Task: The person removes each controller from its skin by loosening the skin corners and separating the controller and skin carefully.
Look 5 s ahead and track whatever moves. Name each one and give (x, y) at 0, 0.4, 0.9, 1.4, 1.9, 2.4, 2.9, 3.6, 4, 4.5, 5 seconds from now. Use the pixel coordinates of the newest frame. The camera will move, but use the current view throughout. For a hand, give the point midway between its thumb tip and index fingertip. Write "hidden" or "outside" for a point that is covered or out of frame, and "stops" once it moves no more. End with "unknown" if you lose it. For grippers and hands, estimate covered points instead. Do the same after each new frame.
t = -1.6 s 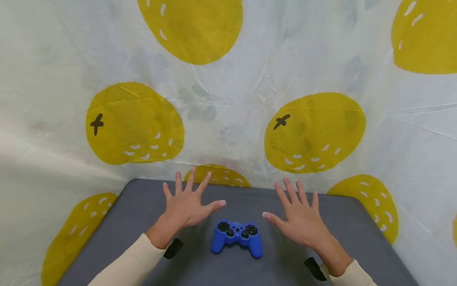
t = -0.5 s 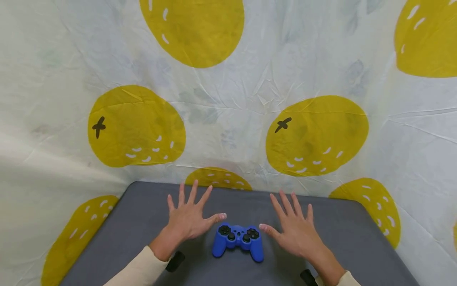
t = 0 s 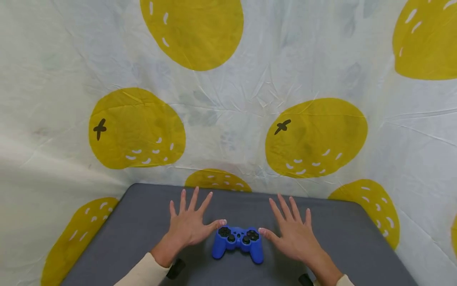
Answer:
left hand: (222, 207) (223, 211) (225, 215) unknown

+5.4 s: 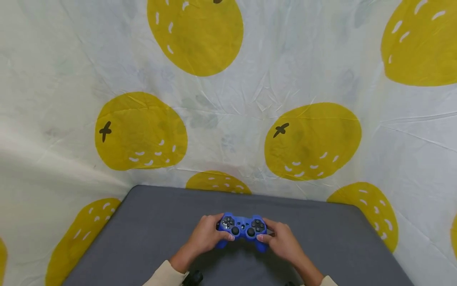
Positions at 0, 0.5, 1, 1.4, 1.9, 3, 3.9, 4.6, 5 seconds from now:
left hand: (237, 228) (234, 222) (234, 220) stops
right hand: (263, 229) (264, 225) (265, 224) (266, 222) (268, 223) (269, 225) stops

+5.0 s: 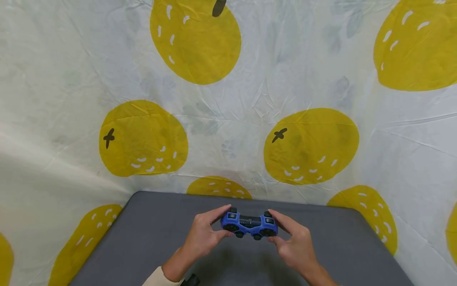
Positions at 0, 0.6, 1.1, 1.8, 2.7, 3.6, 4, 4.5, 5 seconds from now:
black game controller in a blue silicone skin: (249, 224) (252, 224) (253, 225) (254, 223) (254, 221) (251, 217) stops
left hand: (237, 222) (239, 222) (240, 224) (242, 224) (247, 228) (245, 225) (245, 221) (245, 223) (246, 227)
right hand: (273, 226) (273, 223) (282, 225) (285, 225) (285, 225) (268, 226) (268, 223) (268, 223) (268, 227)

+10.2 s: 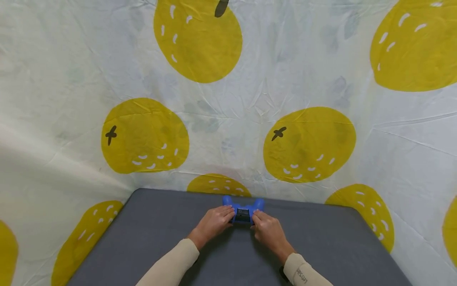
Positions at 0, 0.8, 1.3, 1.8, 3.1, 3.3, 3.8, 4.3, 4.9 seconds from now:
right hand: (258, 225) (255, 230) (254, 227) (255, 221) (253, 218) (251, 217) (255, 220) (259, 215) (253, 219)

